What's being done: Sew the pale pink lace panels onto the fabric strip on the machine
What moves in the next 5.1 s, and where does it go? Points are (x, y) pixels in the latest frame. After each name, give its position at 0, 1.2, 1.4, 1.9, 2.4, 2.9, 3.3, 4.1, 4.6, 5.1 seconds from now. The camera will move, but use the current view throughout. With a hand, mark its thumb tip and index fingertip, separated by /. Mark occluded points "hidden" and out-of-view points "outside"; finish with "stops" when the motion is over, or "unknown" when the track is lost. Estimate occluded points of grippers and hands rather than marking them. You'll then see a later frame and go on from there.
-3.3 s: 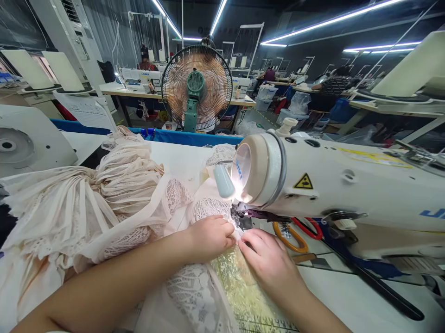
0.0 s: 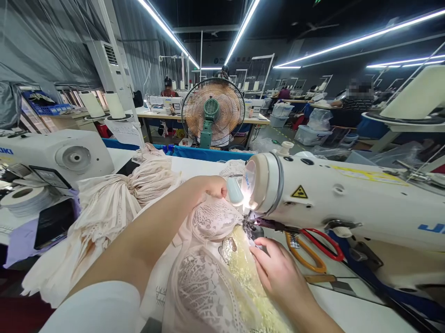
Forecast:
pale pink lace bra panel: (205, 254) (216, 267) (223, 259) (227, 260) (226, 256) (228, 255) (231, 250) (231, 235) (229, 231) (235, 233)
left hand: (216, 198)/(222, 198) (244, 267)/(239, 262) (239, 236)/(235, 236) (238, 241)/(233, 245) (240, 234)/(241, 235) (238, 230)/(240, 230) (233, 294)/(233, 244) (220, 238)/(230, 211) (218, 226)/(222, 210) (229, 224)/(233, 213)
right hand: (259, 256)/(250, 250) outside/(257, 289) (249, 299)/(239, 281) (248, 281)/(246, 301) (250, 274)/(243, 279) (251, 268)/(246, 257) (263, 278)/(249, 270) (257, 260)/(247, 238) (256, 263)/(245, 238) (259, 284)/(251, 262)

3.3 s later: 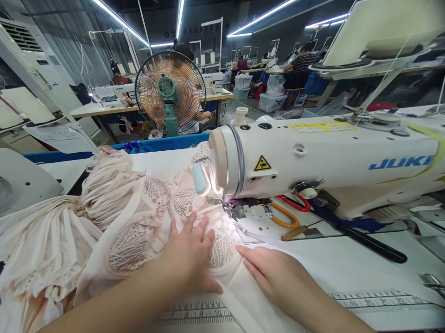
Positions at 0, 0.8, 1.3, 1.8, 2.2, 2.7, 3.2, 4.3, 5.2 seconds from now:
pale pink lace bra panel: (214, 240) (211, 224) (210, 220) (214, 221) (208, 210) (210, 212) (207, 213) (205, 204) (199, 189)
left hand: (222, 286)/(215, 233) (201, 231)/(207, 200) (198, 219)/(200, 200) (207, 214)/(210, 201) (233, 251)/(224, 221) (226, 239)/(220, 210) (245, 288)/(246, 258) (233, 259)/(238, 253) (223, 228)/(223, 227)
right hand: (247, 259)/(235, 253) (240, 241)/(228, 221) (240, 244)/(227, 222) (246, 264)/(235, 245) (259, 286)/(247, 270) (259, 282)/(250, 270) (260, 284)/(248, 265) (253, 261)/(245, 254) (237, 241)/(229, 218)

